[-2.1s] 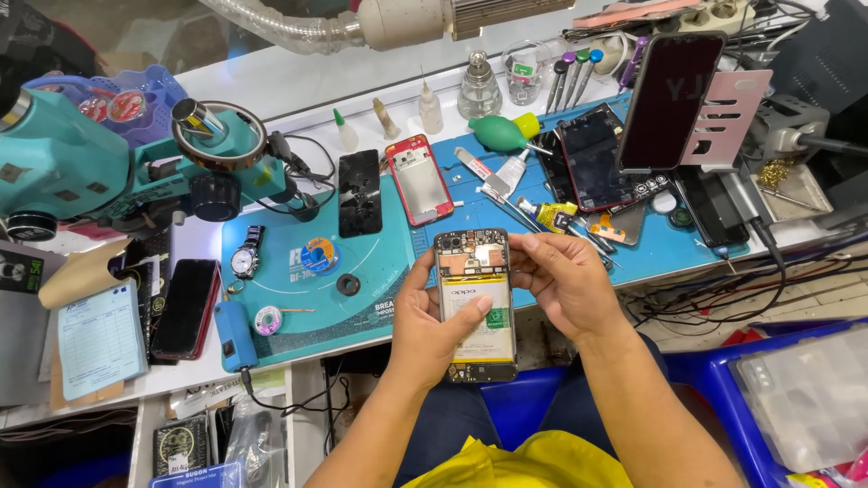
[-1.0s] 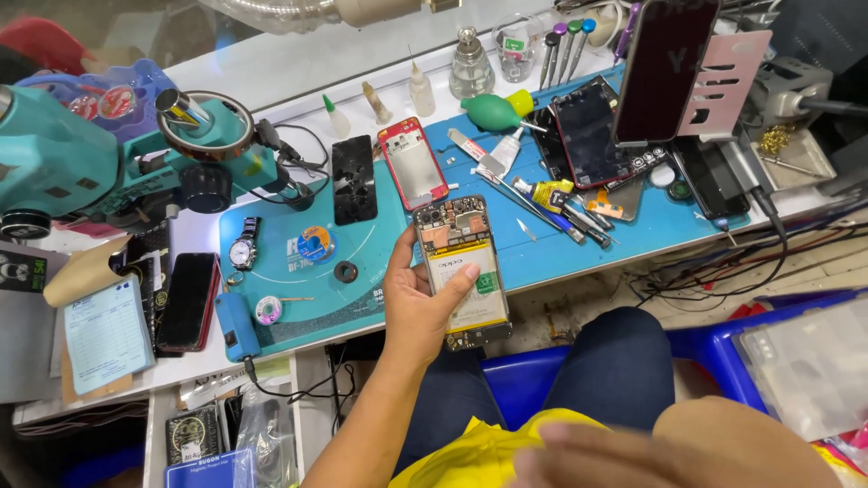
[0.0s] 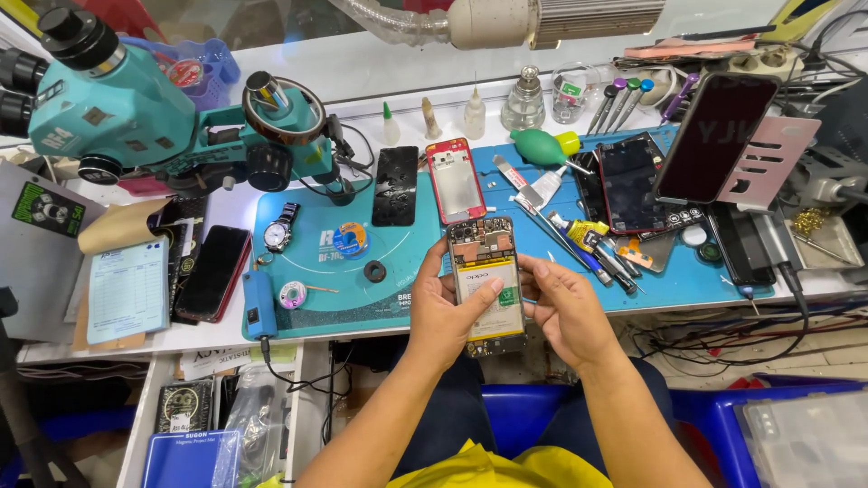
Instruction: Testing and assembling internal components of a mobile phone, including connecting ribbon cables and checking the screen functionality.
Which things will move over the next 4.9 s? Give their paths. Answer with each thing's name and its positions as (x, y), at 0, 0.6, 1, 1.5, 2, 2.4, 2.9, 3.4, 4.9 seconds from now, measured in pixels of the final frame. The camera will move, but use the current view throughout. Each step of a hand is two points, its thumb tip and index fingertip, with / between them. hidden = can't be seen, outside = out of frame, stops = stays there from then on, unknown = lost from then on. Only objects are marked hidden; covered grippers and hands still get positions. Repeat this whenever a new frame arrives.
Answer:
opened phone with exposed battery: (487, 286) (501, 302) (502, 301) (485, 258) (503, 268) (496, 344) (485, 301) (492, 284) (479, 288)
clear plastic cup of spare parts: (570, 95) (570, 95) (570, 95) (570, 95) (570, 95) (570, 95) (570, 95) (570, 95) (467, 212)
left hand: (501, 287)/(464, 236) (515, 301)/(484, 246) (513, 300)/(483, 247) (478, 265)/(448, 226) (432, 254)/(444, 292) (441, 272)/(491, 295) (462, 280)/(472, 268) (502, 280)/(473, 253) (474, 246)/(433, 200)
right hand: (538, 265)/(511, 258) (521, 269)/(514, 269) (525, 262)/(511, 259) (522, 283)/(520, 258) (530, 289)/(519, 271) (522, 311)/(504, 295) (582, 255)/(577, 257) (566, 263)/(562, 271) (499, 229)/(491, 237)

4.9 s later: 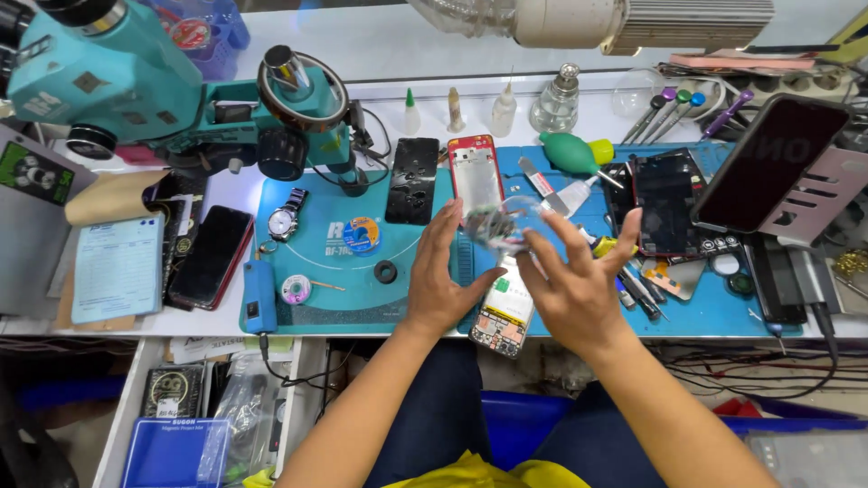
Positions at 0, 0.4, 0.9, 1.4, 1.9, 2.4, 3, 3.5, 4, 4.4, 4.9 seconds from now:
clear plastic cup of spare parts: (499, 226) (477, 253) (476, 263) (478, 265) (477, 268) (482, 266) (487, 263) (481, 259) (486, 265) stops
left hand: (500, 261)/(461, 209) (490, 262)/(464, 221) (488, 259)/(465, 229) (487, 259)/(470, 232) (489, 261)/(470, 234) (491, 266)/(478, 229) (497, 271)/(476, 226) (498, 269)/(474, 225) (500, 270)/(479, 229) stops
right hand: (531, 247)/(522, 255) (496, 287)/(510, 286) (515, 273)/(505, 272) (503, 272)/(490, 251) (499, 270)/(493, 262) (490, 271)/(482, 262) (504, 244)/(503, 238) (482, 276)/(488, 272) (496, 257)/(493, 261) (490, 277)/(477, 272) (479, 253)/(477, 255)

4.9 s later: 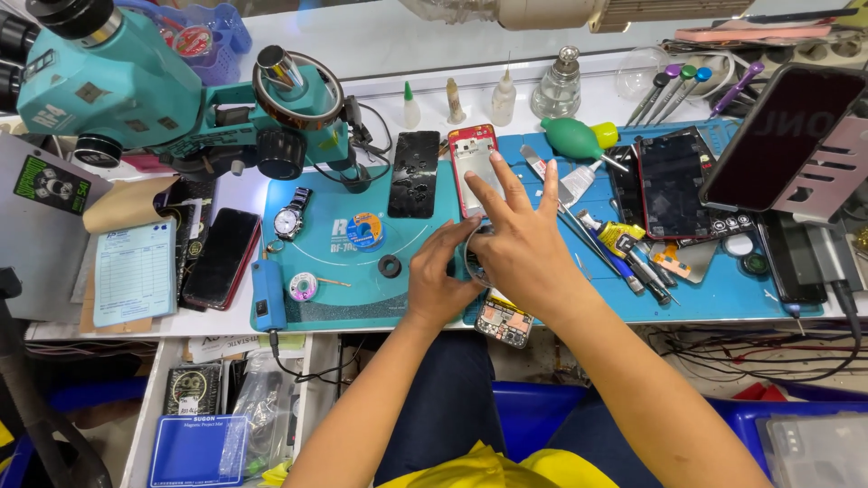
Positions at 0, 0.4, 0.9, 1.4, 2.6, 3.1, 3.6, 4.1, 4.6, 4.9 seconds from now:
clear plastic cup of spare parts: (484, 255) (489, 243) (489, 242) (490, 243) (512, 194) (618, 75) (620, 89) stops
small thin flex cable: hidden hidden hidden hidden hidden hidden (583, 144) (529, 302) (517, 298) (515, 289)
left hand: (499, 263)/(481, 223) (500, 268)/(467, 221) (498, 268)/(467, 220) (498, 267)/(465, 220) (492, 251)/(449, 198) (489, 251)/(450, 201) (484, 246)/(455, 204) (528, 315)/(494, 271) (504, 294)/(465, 258) (499, 285)/(460, 245)
right hand: (478, 244)/(476, 247) (493, 226)/(490, 228) (494, 213)/(490, 216) (501, 212)/(497, 215) (502, 242)/(496, 243) (597, 93)/(596, 95) (601, 131)/(594, 132) (564, 278)/(550, 274) (548, 281)/(537, 284) (532, 282)/(522, 280)

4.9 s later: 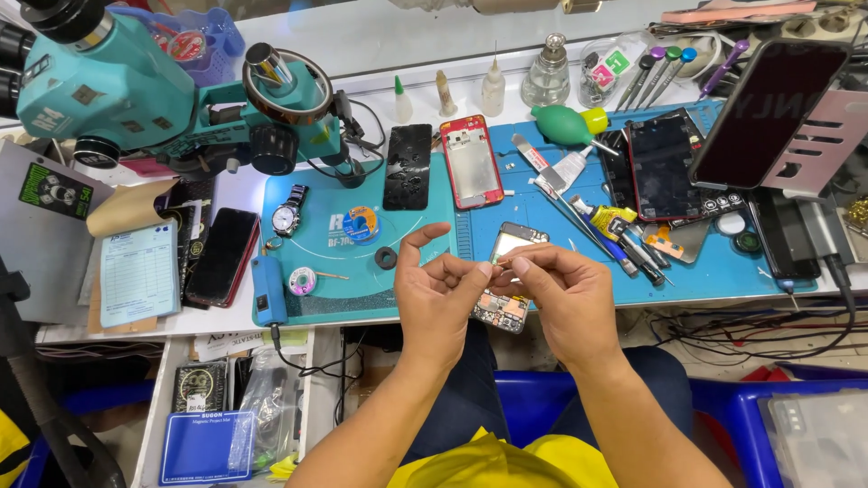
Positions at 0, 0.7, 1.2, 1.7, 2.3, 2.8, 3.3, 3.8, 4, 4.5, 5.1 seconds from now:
left hand: (487, 266)/(448, 229) (494, 267)/(454, 229) (496, 268)/(457, 229) (498, 268)/(459, 230) (494, 250)/(459, 224) (507, 269)/(467, 222) (510, 274)/(468, 219) (510, 275)/(470, 222) (512, 275)/(472, 221) (511, 277)/(475, 220) (510, 273)/(467, 213)
right hand: (518, 261)/(509, 261) (523, 260)/(513, 264) (526, 265)/(517, 268) (530, 271)/(522, 274) (517, 273)/(511, 274) (525, 275)/(523, 275) (526, 280)/(524, 276) (527, 281)/(525, 278) (528, 281)/(526, 277) (525, 283)/(523, 280) (524, 277)/(515, 277)

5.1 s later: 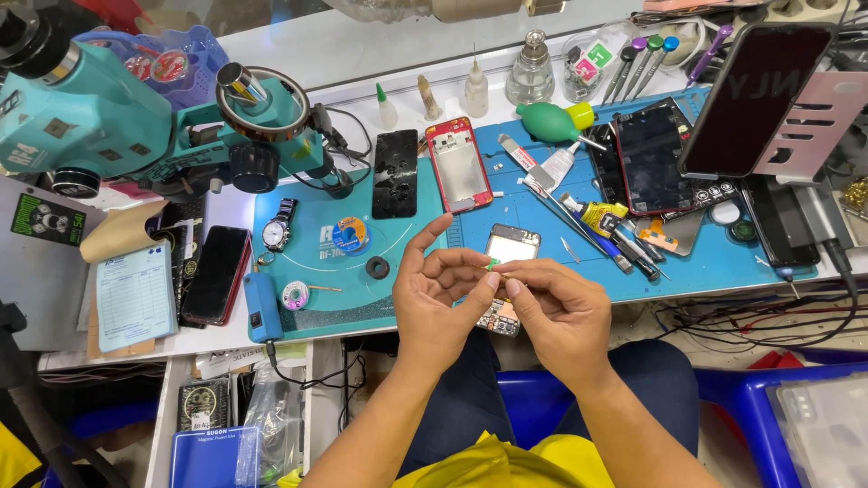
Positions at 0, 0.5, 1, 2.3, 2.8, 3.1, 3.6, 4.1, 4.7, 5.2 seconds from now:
clear plastic cup of spare parts: (590, 65) (590, 65) (590, 65) (592, 50) (456, 217) (438, 234) (451, 229) (456, 238) stops
left hand: (496, 279)/(450, 219) (499, 287)/(461, 214) (500, 288)/(463, 215) (461, 254)/(445, 219) (477, 243)/(419, 188) (469, 239)/(429, 198) (468, 242)/(445, 198) (472, 238)/(454, 203) (474, 238)/(450, 198) (476, 236)/(459, 207)
right hand: (509, 282)/(501, 282) (512, 280)/(506, 283) (509, 284)/(503, 287) (585, 66)/(586, 71) (472, 252)/(468, 255) (480, 242)/(478, 244) (486, 227)/(474, 227) (482, 225)/(458, 222) (478, 230)/(461, 232) (472, 224)/(476, 226)

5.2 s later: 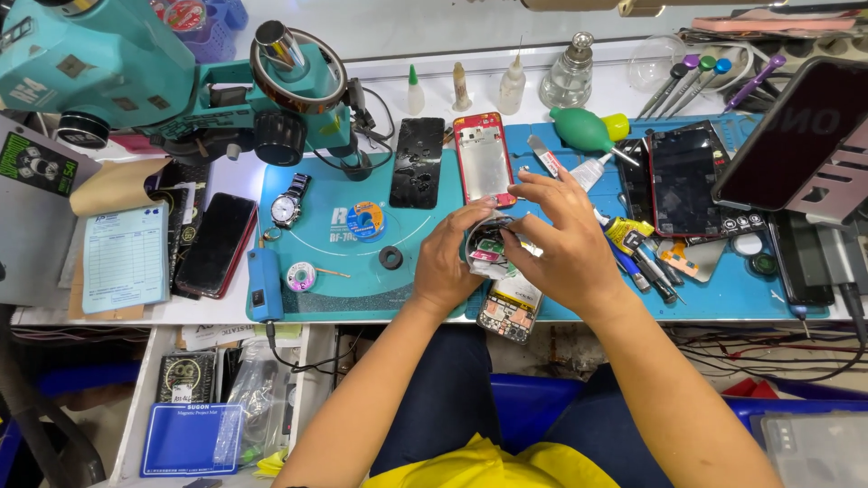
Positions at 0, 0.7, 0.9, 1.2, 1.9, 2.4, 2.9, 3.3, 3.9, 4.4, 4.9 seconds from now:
clear plastic cup of spare parts: (492, 245) (500, 245) (502, 247) (498, 246) (498, 250) (497, 255) (504, 239) stops
left hand: (504, 243)/(493, 211) (502, 249)/(496, 209) (503, 250)/(497, 213) (503, 247)/(491, 215) (502, 250)/(492, 219) (495, 252)/(491, 223) (510, 259)/(484, 213) (505, 259)/(479, 205) (506, 254)/(476, 197) (512, 254)/(490, 224) (514, 256)/(495, 209)
right hand: (504, 230)/(509, 233) (491, 227)/(497, 229) (491, 228)/(498, 233) (500, 235)/(498, 240) (486, 236)/(492, 236) (491, 239)/(493, 244) (498, 239)/(493, 232) (509, 213)/(509, 204) (505, 216)/(507, 209) stops

